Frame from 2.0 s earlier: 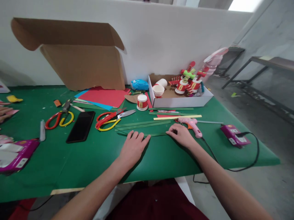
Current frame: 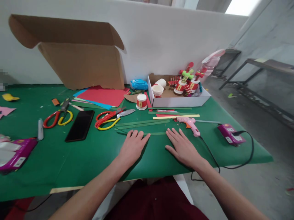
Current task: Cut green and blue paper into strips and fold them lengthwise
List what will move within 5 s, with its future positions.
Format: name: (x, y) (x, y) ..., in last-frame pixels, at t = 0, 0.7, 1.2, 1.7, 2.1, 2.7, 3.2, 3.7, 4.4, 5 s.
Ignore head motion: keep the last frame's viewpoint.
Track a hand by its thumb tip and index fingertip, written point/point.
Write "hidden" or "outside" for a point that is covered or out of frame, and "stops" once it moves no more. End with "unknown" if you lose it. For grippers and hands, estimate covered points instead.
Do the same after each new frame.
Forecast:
green paper strip: (151, 134) (144, 133) (140, 136) (144, 139) (144, 139) (142, 138) (143, 137) (143, 137) (147, 136) (147, 136)
left hand: (140, 140)/(149, 134) (137, 139)/(143, 138) (117, 134)/(121, 135) (120, 143)/(123, 142) (117, 142)/(119, 143) (115, 140)/(114, 143) stops
right hand: (165, 145)/(164, 131) (145, 112)/(135, 117) (132, 123)/(130, 127) (134, 143)/(135, 141) (134, 141)/(134, 142) (134, 139)/(137, 140) (134, 137)/(138, 139) (134, 137)/(137, 138) (129, 145)/(120, 142) (130, 144)/(121, 141)

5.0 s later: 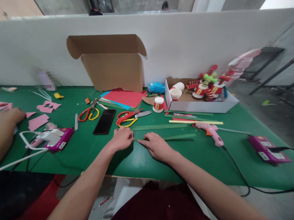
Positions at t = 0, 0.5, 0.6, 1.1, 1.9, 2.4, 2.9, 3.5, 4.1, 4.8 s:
green paper strip: (163, 139) (164, 138) (164, 138) (162, 140) (162, 140) (162, 122) (154, 91) (162, 100) (162, 106) (158, 110)
left hand: (133, 138)/(131, 141) (135, 151)/(145, 138) (135, 153)/(143, 139) (133, 152)/(142, 139) (143, 149)/(151, 141) (144, 126)/(144, 128) (154, 113)/(148, 114) (159, 119)/(153, 119) (160, 122)/(157, 120) (157, 116)/(153, 116)
right hand: (146, 145)/(137, 141) (145, 145)/(141, 143) (145, 145)/(142, 144) (154, 148)/(146, 142) (159, 148)/(152, 141) (169, 128)/(164, 124) (158, 112)/(156, 111) (160, 112)/(152, 113) (159, 111)/(152, 111) (156, 113)/(152, 116)

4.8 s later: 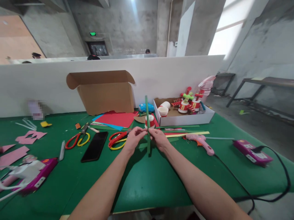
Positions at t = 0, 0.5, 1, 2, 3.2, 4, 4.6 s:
green paper strip: (148, 125) (141, 131) (143, 130) (141, 134) (148, 131) (148, 133) (147, 134)
left hand: (148, 131)/(144, 132) (147, 130)/(147, 134) (148, 131)/(150, 132) (149, 133)/(143, 136) (150, 137)/(146, 142) (151, 135)/(148, 142) (151, 137)/(148, 144)
right hand: (147, 129)/(143, 132) (140, 136)/(141, 143) (143, 133)/(147, 140) (143, 137)/(142, 143) (149, 129)/(148, 132) (146, 131)/(146, 135) (147, 130)/(147, 133)

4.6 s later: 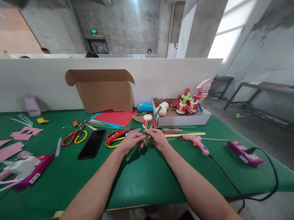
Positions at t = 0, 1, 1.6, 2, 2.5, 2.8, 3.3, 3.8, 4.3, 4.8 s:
green paper strip: (145, 133) (144, 144) (148, 137) (145, 132) (146, 135) (148, 133) (150, 130) (155, 125) (160, 123) (163, 120)
left hand: (148, 136)/(145, 143) (151, 142)/(146, 150) (150, 141)/(147, 148) (148, 135)/(147, 141) (149, 138)/(147, 144) (150, 139)/(149, 145) (151, 141)/(149, 147) (151, 143)/(149, 148) (151, 144)/(149, 149) (151, 140)/(147, 147)
right hand: (145, 129)/(144, 132) (162, 119)/(163, 123) (173, 114)/(172, 117) (145, 129)/(147, 134) (145, 129)/(147, 134) (148, 127)/(149, 132) (150, 126)/(151, 131) (154, 122)/(156, 128) (161, 119)/(161, 125) (164, 116)/(163, 122)

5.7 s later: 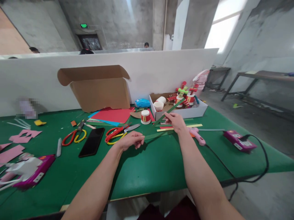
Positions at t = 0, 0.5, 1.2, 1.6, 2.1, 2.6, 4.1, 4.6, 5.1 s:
green paper strip: (168, 112) (175, 113) (175, 122) stops
blue paper sheet: (103, 122) (103, 122) (103, 122) (117, 121) (118, 118) (119, 113) (136, 106) (136, 169) (134, 169)
red paper sheet: (113, 116) (113, 116) (113, 116) (113, 116) (116, 112) (117, 108) (111, 114) stops
left hand: (147, 137)/(142, 144) (141, 131)/(136, 139) (114, 122)/(115, 124) (113, 122)/(114, 126) (112, 119)/(112, 120) (115, 112)/(113, 112) (127, 123)/(128, 122) (175, 180)/(176, 180) (134, 196)/(143, 174)
right hand: (163, 112)/(164, 116) (175, 107)/(177, 114) (144, 126)/(141, 127) (144, 126)/(141, 127) (144, 127)/(141, 127) (142, 137)/(141, 140) (148, 117)/(141, 131) (171, 126)/(169, 127) (159, 179)/(149, 166)

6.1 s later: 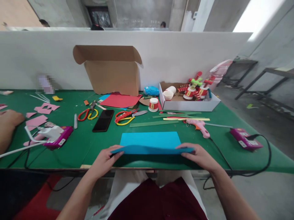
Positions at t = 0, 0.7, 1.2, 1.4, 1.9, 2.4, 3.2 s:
left hand: (123, 151)/(126, 155) (125, 141)/(121, 149) (124, 141)/(121, 148) (124, 141)/(121, 149) (123, 141)/(121, 149) (123, 140)/(121, 149) (122, 140)/(119, 146)
right hand: (179, 152)/(180, 156) (172, 137)/(173, 140) (173, 136)/(176, 141) (173, 136)/(175, 142) (173, 136)/(176, 143) (172, 135)/(177, 143) (173, 136)/(175, 128)

